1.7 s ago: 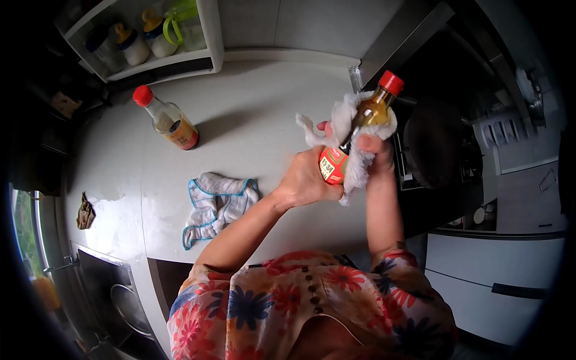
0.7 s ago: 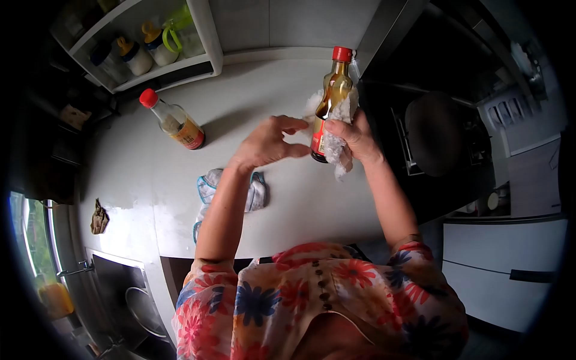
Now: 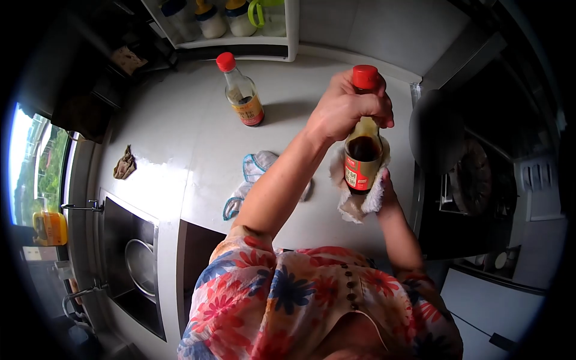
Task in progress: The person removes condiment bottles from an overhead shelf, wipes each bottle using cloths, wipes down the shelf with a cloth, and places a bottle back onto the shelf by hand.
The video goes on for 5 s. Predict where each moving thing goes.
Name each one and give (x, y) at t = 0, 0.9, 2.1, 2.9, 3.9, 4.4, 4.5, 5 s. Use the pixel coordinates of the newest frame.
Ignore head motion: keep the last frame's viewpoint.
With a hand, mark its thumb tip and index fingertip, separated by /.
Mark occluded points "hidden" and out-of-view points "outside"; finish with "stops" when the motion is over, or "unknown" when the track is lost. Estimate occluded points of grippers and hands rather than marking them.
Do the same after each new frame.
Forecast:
small red-capped sauce bottle: (363, 148) (288, 104) (285, 109) stops
stained white cloth: (362, 191) (370, 190) (437, 195) (471, 178) (432, 136) (426, 153) (423, 155) (377, 160)
green and yellow oyster sauce bottle: hidden hidden outside hidden (407, 157) (405, 149) (403, 155) (379, 133)
left hand: (384, 109)/(377, 97) (301, 85)/(302, 78) outside unknown
right hand: (381, 165)/(352, 147) (395, 175)/(375, 168) (454, 187)/(440, 173) (492, 182)/(480, 154) (445, 129)/(418, 101) (436, 151)/(414, 137) (430, 154)/(411, 137) (367, 160)/(380, 140)

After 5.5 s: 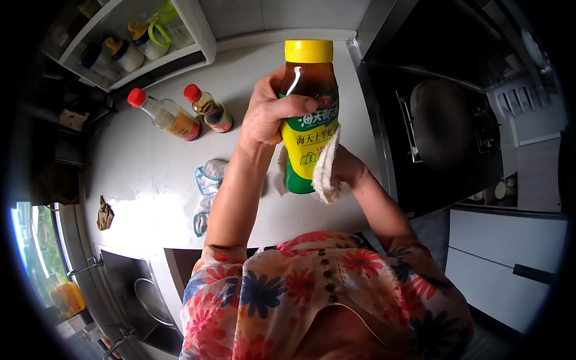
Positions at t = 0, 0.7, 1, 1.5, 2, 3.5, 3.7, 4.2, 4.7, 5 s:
stained white cloth: (326, 169) (332, 174) (330, 169) (390, 86) (350, 105) hidden (300, 160) (310, 155) (305, 165) (312, 146)
green and yellow oyster sauce bottle: (308, 121) (327, 98) (331, 91) (320, 115) (339, 147) (325, 89) (309, 76) (266, 86) (334, 101) (372, 95)
left hand: (313, 107)/(322, 76) (354, 125)/(322, 62) (346, 130)/(318, 58) (324, 151)/(308, 90) (324, 176)/(322, 121) (348, 126)/(298, 70) (329, 108)/(296, 60) (259, 98)/(280, 53) (316, 88)/(307, 70) (318, 166)/(319, 150)
right hand: (309, 174)/(292, 141) (343, 114)/(319, 112) (332, 115)/(314, 112) (416, 83)/(380, 63) (336, 88)/(335, 93) (314, 105)/(303, 90) (312, 108)/(297, 104) (324, 152)/(336, 138) (338, 111)/(331, 89) (377, 98)/(374, 82)

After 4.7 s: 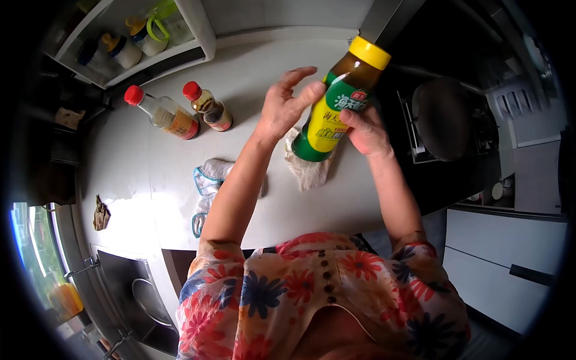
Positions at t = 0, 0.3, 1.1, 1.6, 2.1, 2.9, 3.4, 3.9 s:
stained white cloth: (309, 167) (315, 146) (316, 129) (332, 134) (301, 121) (295, 143) (295, 143) hidden
green and yellow oyster sauce bottle: (340, 102) (376, 96) (356, 87) (364, 66) (339, 63) (346, 80) stops
left hand: (322, 88)/(312, 69) (320, 167)/(321, 150) (316, 109)/(328, 108) (324, 117)/(342, 121) (307, 142)/(307, 129) unknown
right hand: (345, 113)/(336, 89) (382, 100)/(379, 83) (363, 99)/(355, 81) (377, 65)/(367, 59) (328, 77)/(338, 61) (345, 139)/(347, 133) (303, 154)/(318, 143) unknown

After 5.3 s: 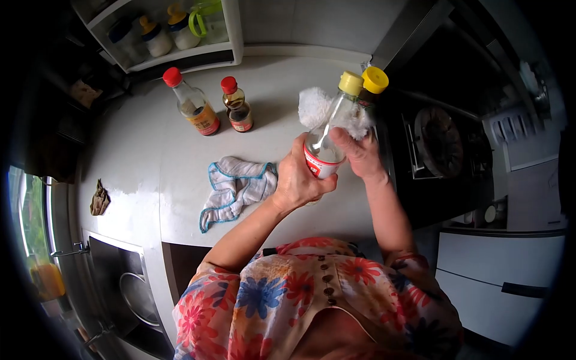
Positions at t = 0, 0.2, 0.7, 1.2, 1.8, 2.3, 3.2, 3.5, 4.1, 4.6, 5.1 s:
stained white cloth: (328, 111) (358, 140) (334, 85) (334, 131) (321, 158) (315, 149) (347, 109) (347, 43) (349, 50) (320, 97) (344, 150)
clear white vinegar bottle with yellow cap: (328, 139) (351, 181) (321, 105) (305, 99) (326, 92) (317, 75) (344, 157) (332, 76) (339, 106) (311, 98) (299, 94)
left hand: (333, 177)/(314, 139) (338, 215)/(356, 185) (323, 132)/(299, 104) (319, 120)/(296, 100) (340, 119)/(317, 78) (342, 112)/(321, 69) (318, 197)/(339, 147) (344, 112)/(313, 72) (328, 156)/(357, 117) (324, 118)/(293, 94) (313, 114)/(293, 92)
right hand: (340, 137)/(335, 110) (382, 146)/(352, 101) (316, 83)/(322, 84) (315, 139)/(315, 121) (340, 122)/(317, 115) (331, 105)/(308, 96) (370, 134)/(319, 90) (325, 50)/(321, 24) (361, 93)/(325, 51) (303, 93)/(311, 81) (328, 157)/(339, 138)

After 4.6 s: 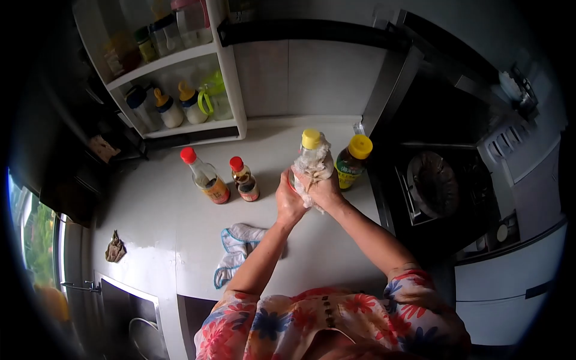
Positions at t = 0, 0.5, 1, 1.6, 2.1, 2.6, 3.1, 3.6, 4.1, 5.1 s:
stained white cloth: (312, 171) (337, 213) (344, 220) (358, 236) (359, 244) (391, 217) (392, 247) (440, 230) (451, 216) (433, 212)
tall gold-capped soy sauce bottle: (241, 9) (241, 9) (241, 9) outside outside outside (370, 227) (398, 256) (402, 225) (398, 216)
left hand: (318, 187)/(291, 168) (310, 183)/(292, 165) (293, 191)/(272, 155) outside outside outside (406, 233)/(409, 211) (427, 256)/(423, 234) (403, 265)/(388, 237) (411, 258)/(401, 234)
right hand: (298, 168)/(304, 158) (324, 221)/(333, 203) (335, 227)/(338, 214) (348, 241)/(351, 228) (348, 250)/(355, 238) (377, 234)/(385, 214) (384, 269)/(362, 230) (424, 260)/(408, 227) (446, 225)/(439, 205) (425, 222)/(412, 199)

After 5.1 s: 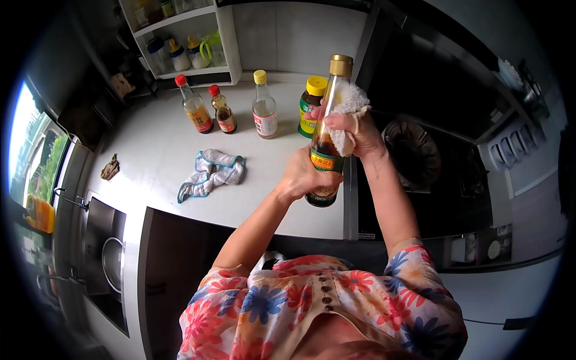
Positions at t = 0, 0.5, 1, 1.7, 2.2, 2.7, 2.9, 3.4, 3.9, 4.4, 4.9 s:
stained white cloth: (348, 115) (354, 113) (342, 143) (325, 179) (293, 169) outside outside outside outside (353, 0) outside
tall gold-capped soy sauce bottle: (329, 135) (340, 137) (324, 128) (297, 129) (253, 149) (196, 147) (195, 145) (200, 137) stops
left hand: (337, 179)/(334, 157) (344, 177)/(333, 151) (334, 163)/(316, 140) (308, 114)/(286, 94) (255, 150)/(259, 126) (205, 153)/(204, 142) (203, 152)/(202, 141) (206, 145)/(207, 135) stops
right hand: (332, 118)/(326, 101) (340, 107)/(336, 97) (333, 139)/(322, 132) (338, 152)/(320, 150) (278, 153)/(272, 164) outside outside outside outside outside outside

